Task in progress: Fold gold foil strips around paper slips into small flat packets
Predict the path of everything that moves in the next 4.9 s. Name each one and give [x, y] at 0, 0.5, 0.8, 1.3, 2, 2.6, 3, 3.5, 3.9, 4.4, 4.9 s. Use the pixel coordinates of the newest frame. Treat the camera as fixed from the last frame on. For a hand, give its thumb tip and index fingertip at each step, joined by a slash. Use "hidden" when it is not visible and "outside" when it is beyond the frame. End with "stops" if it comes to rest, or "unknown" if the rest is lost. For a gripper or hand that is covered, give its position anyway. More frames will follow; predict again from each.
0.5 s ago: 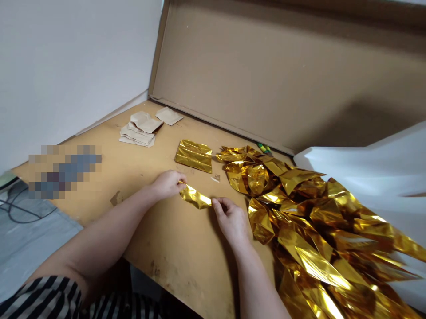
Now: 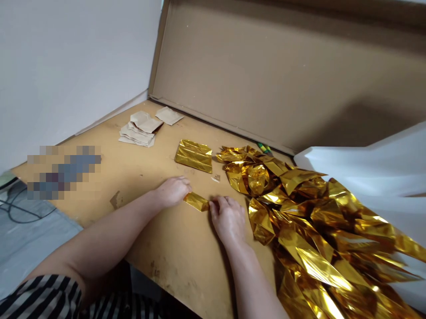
left hand: [184, 191]/[185, 197] [188, 196]/[185, 201] [190, 198]/[189, 199] [191, 200]/[191, 197] [189, 198]/[185, 199] [186, 196]/[183, 199] [185, 195]/[183, 200] [186, 196]/[184, 198] [193, 203]/[193, 196] [194, 206]/[193, 197] [188, 195]/[182, 197]
right hand: [213, 200]/[210, 201] [205, 201]/[201, 199] [198, 203]/[194, 197] [201, 204]/[198, 198] [211, 207]/[206, 206] [216, 209]/[214, 211] [217, 209]/[214, 212] [208, 205]/[203, 201] [204, 207]/[200, 202] [199, 206]/[197, 197] [208, 205]/[204, 204]

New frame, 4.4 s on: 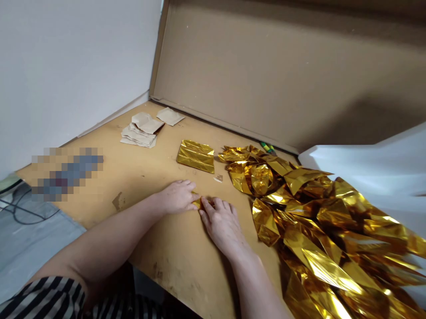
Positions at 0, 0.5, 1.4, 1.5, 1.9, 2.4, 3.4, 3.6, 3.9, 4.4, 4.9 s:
left hand: [196, 207]/[196, 198] [190, 195]/[184, 198] [183, 200]/[183, 195] [183, 200]/[183, 195] [187, 197]/[183, 195] [189, 192]/[184, 193] [188, 192]/[186, 191] [186, 192]/[187, 192] [188, 193]/[189, 190] [192, 192]/[193, 193] [191, 188]/[193, 189]
right hand: [202, 207]/[200, 198] [211, 206]/[206, 205] [216, 209]/[211, 209] [217, 209]/[213, 210] [221, 207]/[218, 213] [215, 203]/[213, 204] [216, 207]/[214, 210] [216, 206]/[215, 210] [219, 204]/[219, 206] [211, 200]/[213, 208] [216, 199]/[213, 201]

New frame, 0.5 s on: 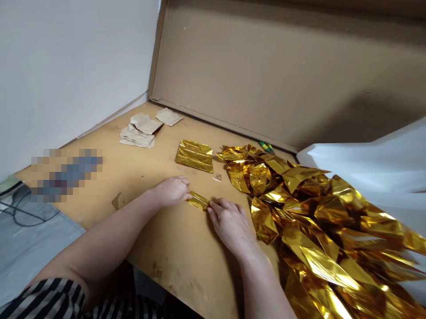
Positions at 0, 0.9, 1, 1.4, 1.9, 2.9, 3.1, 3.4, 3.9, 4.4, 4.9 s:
folded gold foil packet: [198, 201] [197, 199] [198, 200] [199, 200] [197, 202] [197, 202] [197, 203] [198, 199] [200, 199] [202, 196] [203, 191]
left hand: [189, 195]/[183, 198] [183, 200]/[182, 195] [182, 200]/[182, 195] [186, 196]/[182, 195] [188, 191]/[183, 193] [187, 192]/[185, 191] [185, 192]/[186, 191] [187, 192]/[188, 189] [191, 192]/[192, 193] [189, 187]/[192, 189] [187, 184]/[192, 187]
right hand: [210, 205]/[205, 204] [214, 208]/[210, 208] [216, 208]/[212, 210] [219, 206]/[217, 213] [214, 202]/[212, 204] [215, 206]/[213, 210] [215, 205]/[214, 209] [217, 203]/[218, 205] [209, 199]/[212, 207] [214, 198]/[211, 200] [217, 198]/[212, 195]

